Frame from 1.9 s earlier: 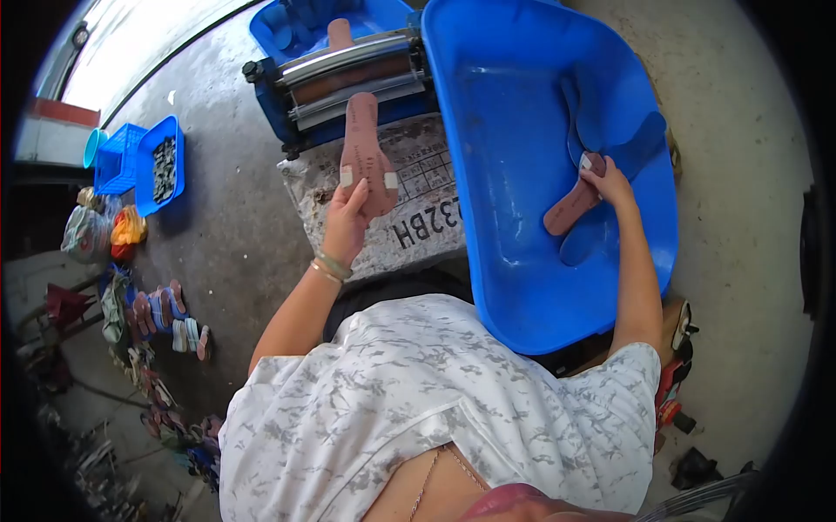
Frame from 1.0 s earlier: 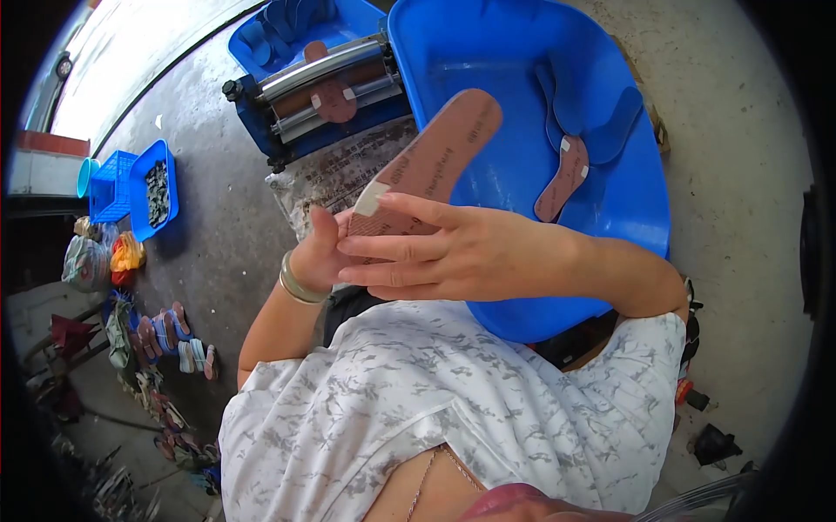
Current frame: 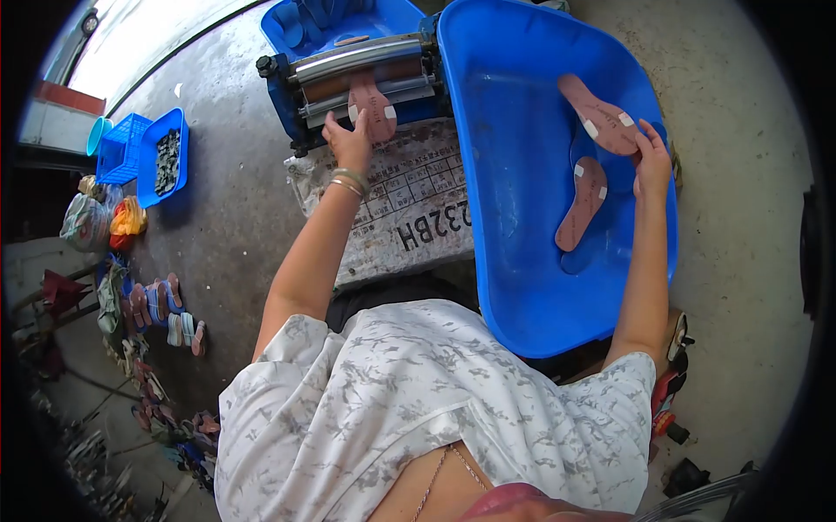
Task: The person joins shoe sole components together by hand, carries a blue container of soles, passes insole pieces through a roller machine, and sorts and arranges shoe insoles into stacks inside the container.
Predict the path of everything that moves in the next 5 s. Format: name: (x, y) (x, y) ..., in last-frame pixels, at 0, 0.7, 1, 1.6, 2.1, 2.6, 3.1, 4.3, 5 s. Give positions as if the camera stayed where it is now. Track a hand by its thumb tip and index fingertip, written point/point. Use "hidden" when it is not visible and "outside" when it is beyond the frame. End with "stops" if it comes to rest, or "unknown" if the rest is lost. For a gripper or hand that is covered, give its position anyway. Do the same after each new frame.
pink and blue insole: (370, 102) (348, 34) (348, 34) hidden hidden hidden hidden hidden hidden
pink and blue insole: (601, 117) (372, 151) (370, 128) (382, 84) (382, 84) hidden hidden hidden hidden
pink and blue insole: (584, 202) (581, 205) (590, 193) (504, 187) (373, 146) (364, 96) (364, 96) hidden hidden
pink and blue insole: (593, 123) (593, 123) (593, 123) (593, 123) (582, 132) (577, 97) (373, 164) (364, 69) (364, 69)
pink and blue insole: (583, 251) (583, 251) (583, 251) (583, 251) (583, 251) (583, 251) (583, 251) (587, 235) (403, 131)
left hand: (364, 111)/(347, 105) (370, 188)/(374, 180) (373, 153)/(376, 148) (437, 243)/(451, 213) (375, 170)/(375, 163) (397, 130)/(370, 109) (383, 190)/(388, 173) (448, 204)/(445, 181) (402, 168)/(413, 144)
right hand: (639, 133)/(639, 120) (578, 175)/(605, 154) (586, 181)/(602, 147) (476, 226)/(450, 218) (584, 176)/(591, 150) (606, 165)/(601, 135) (600, 180)/(585, 167) (608, 209)/(603, 198) (525, 197)/(531, 170)

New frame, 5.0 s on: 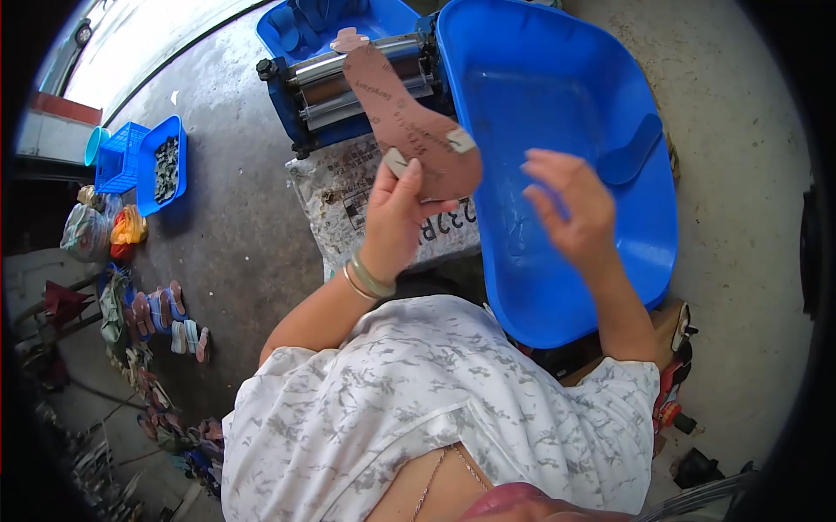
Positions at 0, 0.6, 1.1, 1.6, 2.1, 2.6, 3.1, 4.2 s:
pink and blue insole: (411, 128) (376, 93) (330, 39) (330, 39) (330, 39) hidden hidden hidden
pink and blue insole: (631, 153) (632, 154) (626, 134) (411, 131) (380, 204) (430, 131) (431, 95) (431, 95)
left hand: (409, 165)/(419, 141) (376, 115)/(372, 112) (423, 177)/(404, 146) (446, 187)/(459, 153) (372, 227)/(380, 225) (283, 234)/(290, 216) (148, 271)/(152, 281) (227, 39)/(236, 30)
right hand: (529, 189)/(534, 163) (616, 174)/(628, 180) (625, 142)/(635, 143) (492, 227)/(474, 191) (462, 351)/(457, 303) (411, 181)/(413, 172) (330, 174)/(332, 173) (232, 64)/(244, 62)

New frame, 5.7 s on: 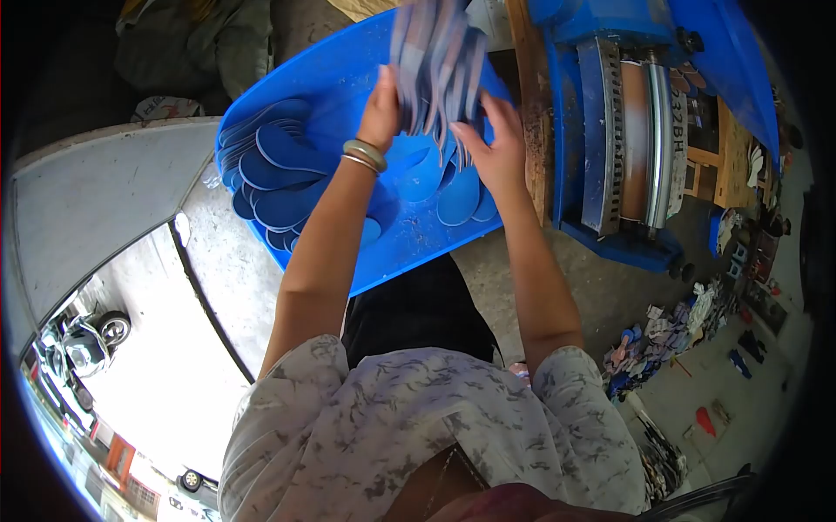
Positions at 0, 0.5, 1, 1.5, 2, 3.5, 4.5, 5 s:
stack of pink and blue insoles: (435, 72) (425, 165) (428, 179) (436, 175) stops
pink and blue insole: hidden (438, 84) (438, 78) (423, 120) (423, 120) (423, 120) (412, 121) (411, 121)
left hand: (392, 70)/(413, 70) (399, 186)/(429, 183) (396, 194)/(404, 193) (395, 196)/(394, 203) (395, 206)/(377, 205) (401, 209)/(384, 197) (467, 122)/(463, 118) (478, 111)/(472, 108)
right hand: (456, 125)/(477, 91) (436, 182)/(426, 153) (439, 88)/(458, 79) (426, 104)/(436, 96) (425, 103)/(430, 82) (510, 146)/(507, 137) (500, 288)/(499, 278) (499, 281)/(498, 273)

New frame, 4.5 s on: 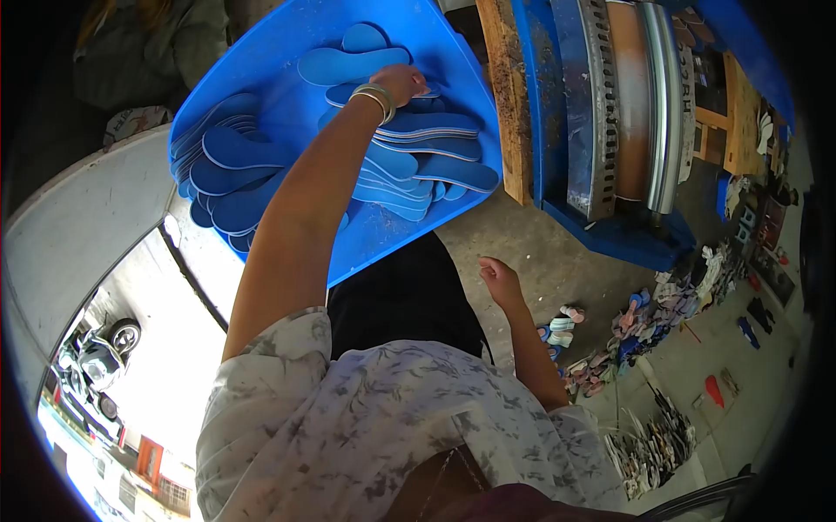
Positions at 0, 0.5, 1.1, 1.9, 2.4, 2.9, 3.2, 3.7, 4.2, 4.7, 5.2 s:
stack of pink and blue insoles: (408, 157) (408, 157) (408, 157) (408, 157) (408, 157) (408, 157) (408, 157) (408, 157) (408, 157) (389, 163) (378, 164)
pink and blue insole: (366, 95) (365, 96) (380, 94) (372, 93) (371, 96) (371, 96) (371, 96) (371, 96) (372, 86) (379, 85) (379, 85)
left hand: (426, 88)/(423, 85) (440, 75)/(433, 72) (350, 170)/(352, 167) (352, 319)/(354, 310) (327, 337)/(319, 324) (339, 330)/(338, 324) (345, 325)/(346, 320) (351, 334)/(354, 332) (353, 340)/(357, 338) (359, 339)/(362, 337) (343, 335)/(346, 325)
right hand: (483, 272)/(482, 261) (480, 265)/(478, 256) (434, 89)/(445, 102) (432, 76)/(433, 91) (431, 117)/(435, 112) (415, 135)/(415, 129) (418, 128)/(419, 125) (292, 272)/(282, 268) (346, 123)/(340, 119) (351, 138)/(340, 135) (302, 234)/(294, 236)

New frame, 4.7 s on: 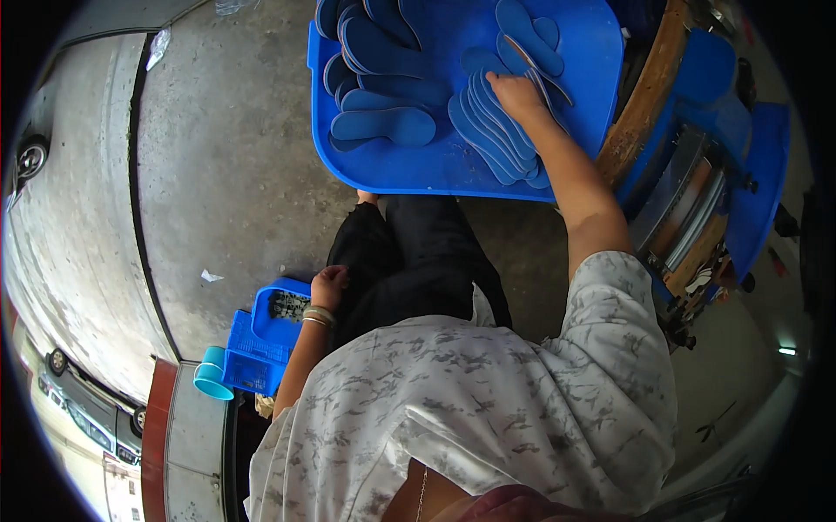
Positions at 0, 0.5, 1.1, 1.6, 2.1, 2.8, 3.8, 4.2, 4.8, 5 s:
stack of pink and blue insoles: (503, 125) (517, 122) (517, 122) (517, 122) (515, 118) (532, 109) (561, 81) stops
blue insole: hidden hidden hidden hidden hidden hidden (551, 149) (560, 134) (574, 143) (574, 143)
left hand: (345, 270)/(346, 270) (341, 257)/(343, 247) (332, 270)/(324, 239) (453, 162)/(440, 155) (497, 116)/(487, 133) (520, 122)/(519, 120) (488, 149)/(484, 148) (478, 142)/(471, 140) (472, 118)/(462, 113) (486, 118)/(477, 113)
right hand: (506, 87)/(494, 76) (458, 122)/(449, 117) (303, 282)/(285, 276) (559, 171)/(575, 148) (553, 116)/(566, 111) (565, 109)/(578, 92) (520, 152)/(528, 135) (571, 153)/(571, 140) (507, 135)/(507, 132) (518, 146)/(518, 145)

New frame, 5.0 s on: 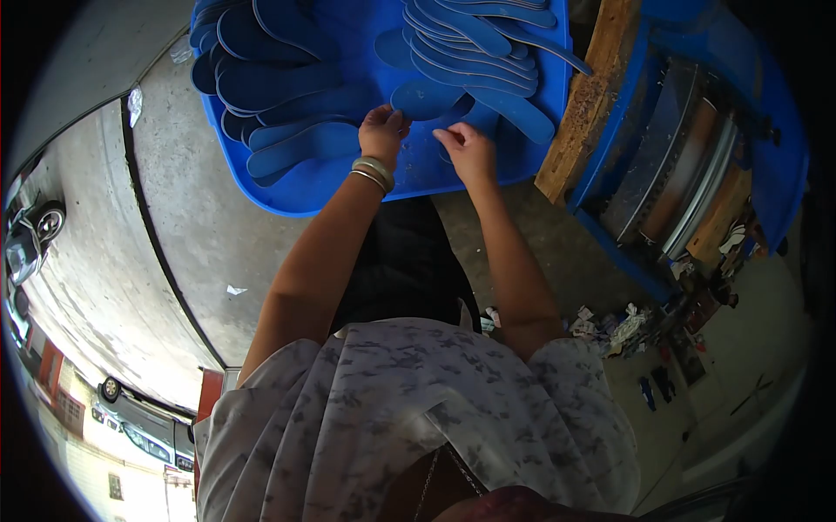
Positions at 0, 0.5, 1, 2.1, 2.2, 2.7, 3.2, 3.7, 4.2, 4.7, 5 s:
blue insole with scuff mark: (432, 98) (433, 97) (390, 131) (161, 497) (152, 491) (157, 504) (146, 500) (151, 515) outside (289, 519) (452, 500)
left hand: (403, 110)/(397, 105) (404, 104)/(396, 101) (335, 157)/(334, 145) (208, 504)/(196, 494) (200, 504)/(180, 495) (191, 509)/(157, 513) outside/(159, 516) outside outside outside outside/(451, 517)
right hand: (444, 132)/(446, 130) (503, 99)/(492, 100) (468, 131)/(470, 127) outside outside outside outside (421, 401)/(424, 385) outside/(289, 521) (406, 439)/(396, 428) (491, 458)/(471, 445)

